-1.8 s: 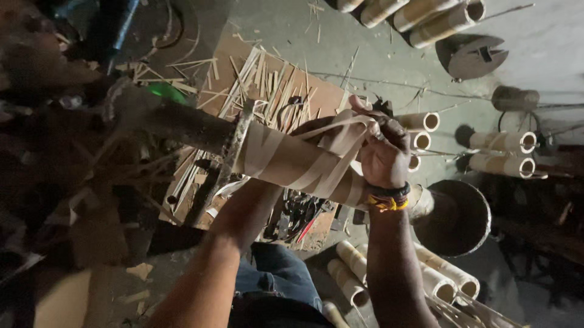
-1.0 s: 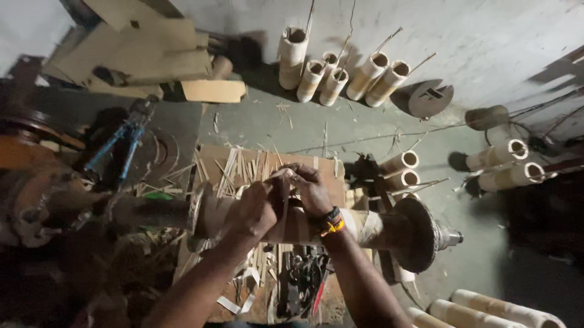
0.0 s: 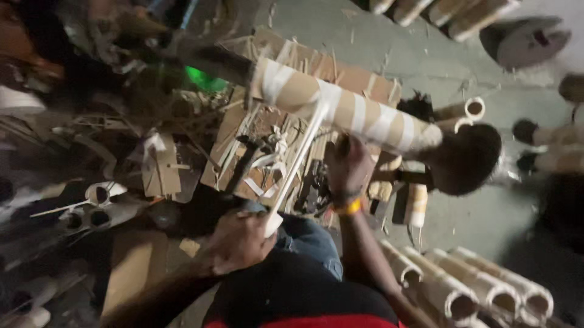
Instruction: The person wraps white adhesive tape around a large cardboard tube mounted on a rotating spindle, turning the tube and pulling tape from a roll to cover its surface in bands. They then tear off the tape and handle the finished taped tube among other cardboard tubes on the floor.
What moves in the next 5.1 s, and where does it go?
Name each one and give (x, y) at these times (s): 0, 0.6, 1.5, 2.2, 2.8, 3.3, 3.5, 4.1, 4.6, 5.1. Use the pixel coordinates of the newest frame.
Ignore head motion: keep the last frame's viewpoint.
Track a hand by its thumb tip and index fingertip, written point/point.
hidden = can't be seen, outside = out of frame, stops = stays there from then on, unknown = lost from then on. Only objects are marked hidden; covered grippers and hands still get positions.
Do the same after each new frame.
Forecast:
white tape roll: (265, 226) (342, 198) (267, 228) (225, 224) (231, 221) (220, 222) (196, 230) (231, 233) (224, 200) (258, 179)
large black-handled scissors: (319, 182) (319, 182) (319, 182) (319, 182) (314, 192) (301, 144) (307, 198) (321, 189) stops
left hand: (274, 225)/(264, 204) (345, 200)/(344, 179) (271, 240)/(267, 213) (236, 228)/(224, 203) (244, 222)/(229, 207) (235, 223)/(218, 211) (214, 228)/(199, 221) (234, 241)/(231, 224) (221, 198)/(222, 191) (267, 182)/(254, 174)
right hand: (332, 141)/(337, 141) (316, 107)/(320, 110) (334, 173)/(333, 182) (325, 182)/(325, 186) (337, 217)/(318, 223) (319, 177)/(308, 188) (310, 211)/(310, 207) (276, 212)/(273, 179) (277, 205)/(269, 201) (294, 195)/(291, 182)

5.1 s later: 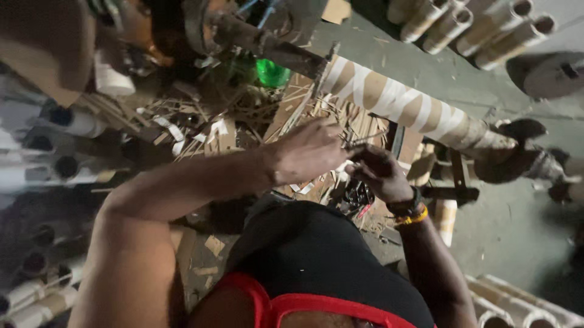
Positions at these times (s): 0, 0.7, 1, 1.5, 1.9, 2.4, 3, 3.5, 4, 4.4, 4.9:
white tape roll: (327, 153) (312, 114) (346, 125) (319, 91) (279, 65) (275, 69) (284, 69) (271, 70) (266, 58) (258, 56) (249, 61)
left hand: (334, 156)/(324, 149) (316, 125)/(328, 112) (351, 127)/(342, 121) (319, 90)/(340, 93) (271, 70)/(295, 64) (265, 83)/(278, 59) (282, 78)/(284, 55) (267, 76)/(271, 51) (271, 63)/(281, 40) (264, 62)/(272, 46) (258, 60)/(264, 49)
right hand: (353, 173)/(352, 161) (414, 193)/(418, 162) (365, 157)/(379, 107) (373, 157)/(372, 154) (404, 184)/(407, 178) (473, 154)/(471, 151) (510, 150)/(537, 156) (505, 152)/(535, 150) (498, 154)/(508, 151) (494, 155)/(504, 149) (487, 154)/(500, 147)

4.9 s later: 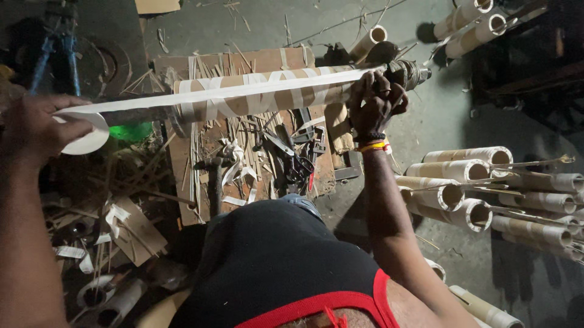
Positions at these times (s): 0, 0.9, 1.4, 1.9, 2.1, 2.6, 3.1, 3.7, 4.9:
white tape roll: (80, 131) (76, 122) (83, 124) (101, 118) (102, 116) (104, 115) (100, 114) (99, 111) (118, 202)
left hand: (90, 125)/(87, 108) (82, 88)/(82, 94) (103, 98)/(90, 100) (116, 94)/(105, 93) (115, 92)/(100, 93) (114, 91)/(101, 91) (105, 86)/(98, 95) (101, 79)/(100, 78) (132, 189)/(51, 135)
right hand: (360, 84)/(366, 73) (356, 95)/(364, 75) (355, 95)/(363, 76) (354, 93)/(359, 77) (354, 91)/(362, 74) (354, 91)/(359, 74) (357, 90)/(362, 72) (359, 91)/(373, 72) (125, 139)/(106, 134)

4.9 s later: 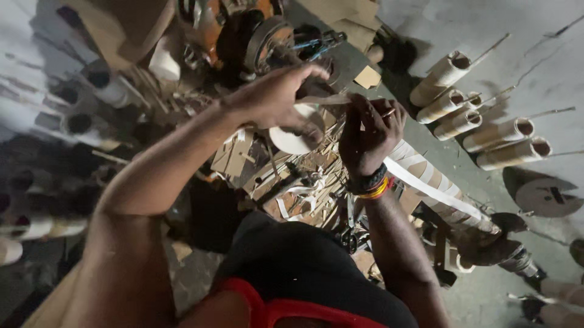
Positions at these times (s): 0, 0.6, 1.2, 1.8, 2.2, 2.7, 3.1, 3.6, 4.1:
white tape roll: (297, 129) (105, 160) (58, 142) (274, 32) (278, 30) (222, 102) (188, 142) (145, 193) (129, 222)
left hand: (311, 131)/(319, 76) (128, 165)/(91, 99) (82, 148)/(56, 103) (281, 44)/(284, 9) (285, 37)/(287, 4) (234, 106)/(227, 71) (200, 147)/(182, 114) (166, 189)/(137, 161) (148, 218)/(120, 193)
right hand: (350, 107)/(352, 97) (226, 145)/(220, 133) (228, 132)/(226, 128) (289, 67)/(292, 66) (287, 56)/(286, 55) (284, 63)/(283, 56) (255, 104)/(256, 102) (215, 158)/(216, 155) (194, 198)/(193, 191)

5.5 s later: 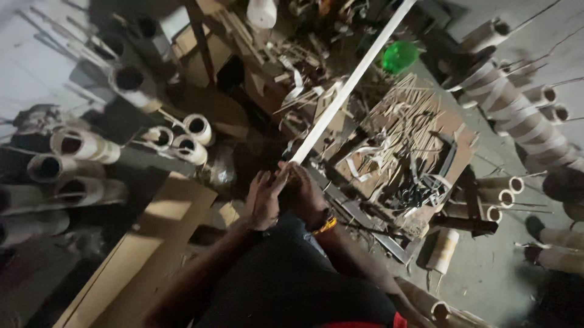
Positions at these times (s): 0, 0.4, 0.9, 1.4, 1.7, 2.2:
white tape roll: (285, 184) (289, 182) (294, 183) (288, 197) (285, 213) (274, 216)
left hand: (283, 185)/(286, 166) (290, 198)/(289, 165) (299, 167)/(291, 163) (297, 165)/(294, 169) (293, 166)/(291, 170) (286, 165)/(284, 166)
right hand: (298, 167)/(285, 162) (296, 165)/(285, 170) (298, 175)/(291, 168) (297, 177)/(288, 175) (297, 201)/(279, 188) (288, 210)/(271, 195)

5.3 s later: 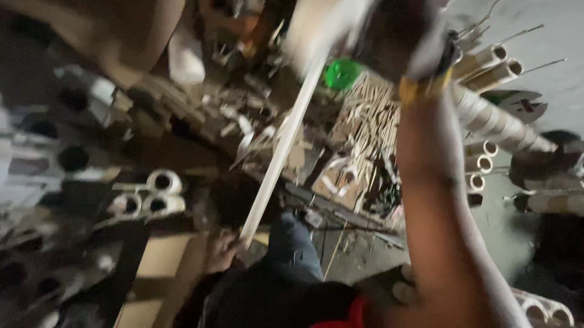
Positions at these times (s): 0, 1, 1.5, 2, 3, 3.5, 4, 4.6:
white tape roll: (319, 27) outside outside outside outside outside outside outside
left hand: (244, 241)/(244, 237) (249, 220)/(251, 218) (240, 215)/(245, 217) (243, 210)/(246, 205) (201, 227)/(201, 223) (205, 233)/(204, 233) (215, 244)/(208, 239) (242, 221)/(248, 214)
right hand: (352, 85)/(333, 53) outside outside outside outside unknown

